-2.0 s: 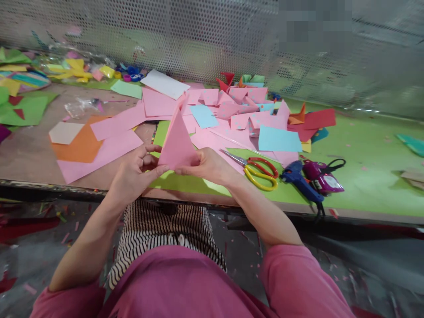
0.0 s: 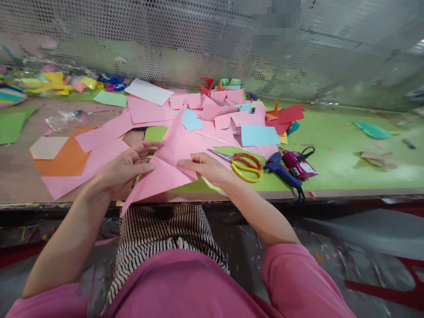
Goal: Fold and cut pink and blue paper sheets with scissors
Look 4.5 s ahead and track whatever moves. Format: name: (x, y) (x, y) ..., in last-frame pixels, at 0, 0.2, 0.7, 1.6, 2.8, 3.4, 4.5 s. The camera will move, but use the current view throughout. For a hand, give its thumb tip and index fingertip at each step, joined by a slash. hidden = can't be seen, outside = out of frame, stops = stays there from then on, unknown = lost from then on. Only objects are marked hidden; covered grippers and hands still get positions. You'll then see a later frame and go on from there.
folded pink triangular paper: (167, 163) (182, 134) (173, 155) (169, 147) (175, 135) (154, 111) (163, 126)
scissors with yellow and red handles: (241, 164) (241, 164) (241, 164) (243, 166) (224, 149) (203, 202) (207, 202)
left hand: (156, 161)/(156, 143) (155, 147)/(158, 138) (184, 178)/(180, 187) (166, 154)/(154, 166) (183, 156)/(177, 164) (171, 134)/(168, 142) (170, 151)/(171, 166)
right hand: (175, 158)/(190, 170) (184, 145)/(191, 159) (174, 158)/(178, 163) (255, 172)/(252, 168) (188, 155)/(203, 156) (198, 225)/(190, 208) (208, 215)/(193, 208)

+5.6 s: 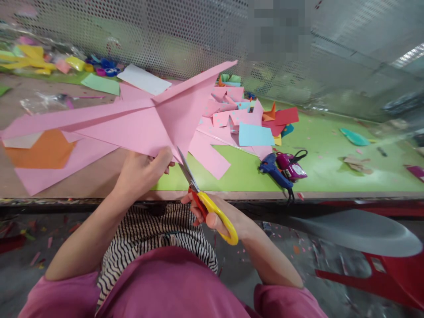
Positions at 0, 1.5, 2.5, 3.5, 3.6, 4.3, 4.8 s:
folded pink triangular paper: (162, 122) (161, 125) (164, 128) (165, 131) (164, 131) (169, 141) (168, 145)
left hand: (166, 152)/(169, 164) (164, 155)/(165, 166) (168, 158)/(169, 171) (169, 162)/(171, 175) (169, 162)/(171, 174) (175, 168)/(173, 183) (174, 172)/(171, 188)
right hand: (211, 221)/(183, 206) (208, 220)/(198, 216) (203, 218)/(193, 215) (199, 215)/(192, 215) (195, 216)/(195, 217) (197, 214)/(192, 212) (196, 212)/(190, 209)

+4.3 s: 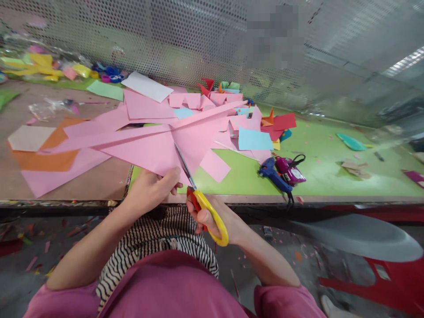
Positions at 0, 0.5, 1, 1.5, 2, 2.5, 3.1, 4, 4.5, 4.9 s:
folded pink triangular paper: (172, 146) (172, 150) (171, 154) (169, 156) (170, 158) (170, 161) (172, 161) (165, 167) (170, 177) (172, 183)
scissors with yellow and red handles: (202, 203) (201, 201) (200, 201) (200, 201) (202, 202) (201, 202) (204, 204) (240, 164) stops
left hand: (178, 171)/(175, 186) (177, 175)/(173, 191) (179, 180)/(174, 196) (181, 180)/(174, 198) unknown
right hand: (200, 216)/(193, 215) (198, 214)/(191, 212) (196, 213)/(190, 211) (192, 215)/(192, 213) (190, 215)/(195, 214) (193, 217)/(196, 216) (189, 214)/(198, 216) (205, 175)/(202, 164) (179, 209)/(179, 179) (178, 210)/(177, 188)

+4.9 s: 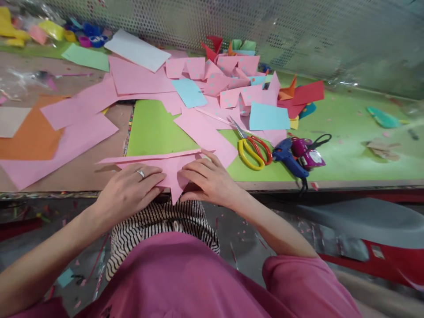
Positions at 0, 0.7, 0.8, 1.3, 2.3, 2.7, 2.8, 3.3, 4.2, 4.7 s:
folded pink triangular paper: (172, 170) (169, 164) (168, 163) (167, 164) (167, 161) (167, 156) (166, 157) (167, 156) (167, 153) (167, 152)
left hand: (161, 183)/(169, 176) (161, 167)/(158, 154) (161, 168)/(162, 164) (161, 175)/(165, 170) (159, 174)/(167, 165) (151, 172)/(163, 160) (149, 171)/(162, 161) (152, 170)/(164, 164) (152, 174)/(166, 160) (155, 173)/(165, 158)
right hand: (179, 199)/(178, 175) (177, 164)/(178, 164) (175, 164)/(176, 166) (173, 166)/(175, 167) (179, 170)/(174, 170) (181, 170)/(171, 166) (181, 170)/(171, 166) (180, 170)/(172, 168) (183, 167)/(172, 164) (180, 169)/(172, 161)

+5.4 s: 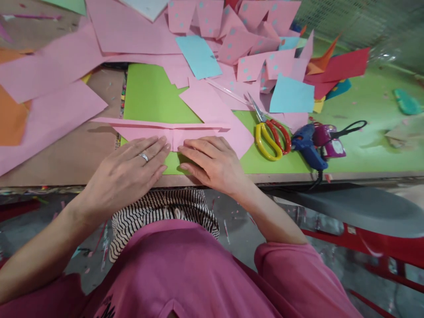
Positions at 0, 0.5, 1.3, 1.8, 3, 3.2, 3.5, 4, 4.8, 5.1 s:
right hand: (182, 167)/(179, 149) (182, 168)/(179, 152) (179, 171)/(176, 152) (179, 170)/(176, 151) (178, 170)/(176, 148) (178, 170)/(175, 148) (178, 170)/(176, 147) (191, 154)/(193, 143) (191, 140)/(199, 148) (191, 140)/(199, 148)

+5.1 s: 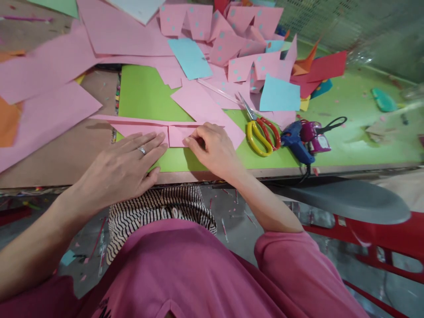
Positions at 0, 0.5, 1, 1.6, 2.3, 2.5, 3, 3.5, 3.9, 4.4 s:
left hand: (155, 165)/(169, 143) (159, 169)/(174, 146) (159, 171)/(172, 144) (163, 171)/(172, 146) (163, 172)/(173, 148) (165, 172)/(174, 146) (163, 171)/(166, 138) (162, 176)/(147, 142) (148, 169)/(138, 139) (156, 152)/(164, 138)
right hand: (186, 138)/(193, 146) (185, 139)/(192, 146) (184, 140)/(192, 146) (197, 143)/(191, 140) (190, 170)/(191, 147) (178, 169)/(178, 146) (166, 170)/(167, 145) (169, 167)/(169, 146) (188, 155)/(181, 140) (194, 151)/(189, 146)

